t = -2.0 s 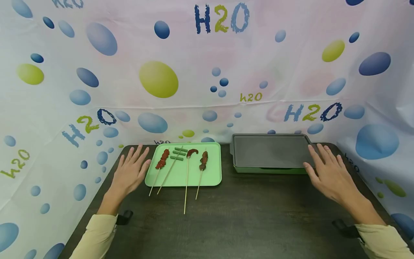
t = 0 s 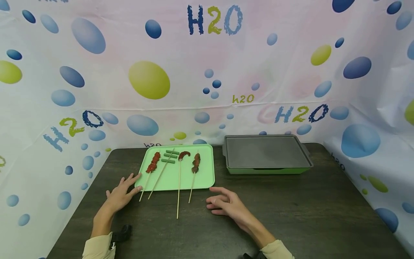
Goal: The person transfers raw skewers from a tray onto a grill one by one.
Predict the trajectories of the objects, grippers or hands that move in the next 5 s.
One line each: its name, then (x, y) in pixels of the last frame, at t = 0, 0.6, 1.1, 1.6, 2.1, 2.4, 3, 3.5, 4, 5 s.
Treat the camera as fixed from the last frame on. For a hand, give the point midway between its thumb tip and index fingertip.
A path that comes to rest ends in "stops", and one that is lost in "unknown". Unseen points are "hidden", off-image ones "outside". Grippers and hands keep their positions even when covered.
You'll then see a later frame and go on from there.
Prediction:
brown meat skewer: (195, 170) (195, 170) (195, 170) (197, 170) (205, 164) (215, 154) (230, 150) (233, 151) stops
right hand: (210, 194) (196, 190) (193, 187) (195, 189) (205, 187) (216, 177) (231, 172) (235, 173) (235, 174) (234, 169)

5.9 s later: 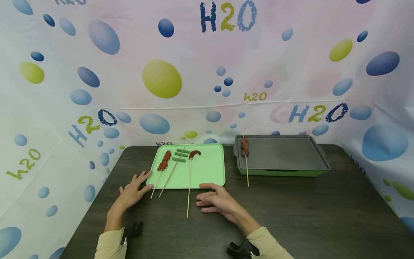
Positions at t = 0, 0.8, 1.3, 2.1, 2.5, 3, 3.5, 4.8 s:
curled octopus tentacle skewer: (190, 175) (191, 173) (194, 172) (211, 168) (227, 163) (249, 161) (260, 161) (263, 161)
right hand: (200, 191) (189, 191) (192, 190) (212, 191) (230, 186) (253, 184) (264, 181) (270, 173)

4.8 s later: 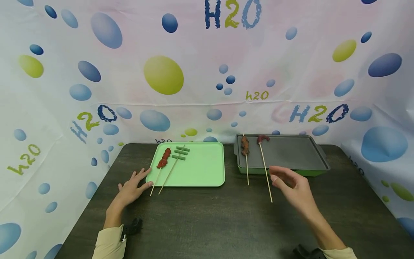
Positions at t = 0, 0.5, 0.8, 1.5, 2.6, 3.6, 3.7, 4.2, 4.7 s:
green bean skewer: (178, 158) (178, 158) (178, 158) (178, 158) (179, 157) (187, 159) (188, 159) (199, 152) (219, 147)
right hand: (271, 173) (234, 179) (212, 183) (181, 186) (168, 182) (183, 186) (185, 185) (199, 187) (221, 187)

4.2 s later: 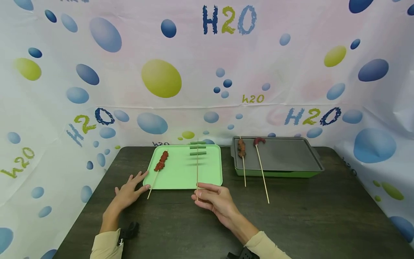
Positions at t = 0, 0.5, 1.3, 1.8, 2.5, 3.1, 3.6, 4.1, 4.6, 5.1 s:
green bean skewer: (197, 154) (217, 149) (257, 146) (270, 147) (278, 151) stops
right hand: (197, 189) (219, 188) (264, 184) (281, 183) (289, 182) (293, 176) (272, 182) (226, 199) (191, 197) (170, 190)

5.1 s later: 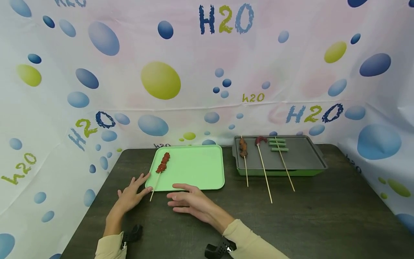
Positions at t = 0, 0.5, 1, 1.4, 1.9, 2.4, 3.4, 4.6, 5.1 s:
red meat skewer: (161, 169) (161, 169) (161, 169) (162, 168) (162, 166) (163, 167) (172, 164) (216, 159) (238, 154)
right hand: (172, 191) (161, 190) (157, 189) (155, 188) (155, 184) (157, 184) (170, 187) (218, 187) (242, 183)

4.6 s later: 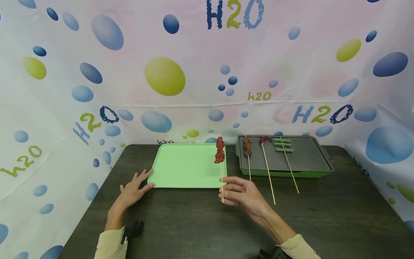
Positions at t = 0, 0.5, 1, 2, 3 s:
red meat skewer: (220, 158) (243, 154) (271, 151) (303, 157) (304, 156)
right hand: (221, 187) (245, 184) (278, 181) (315, 181) (321, 179)

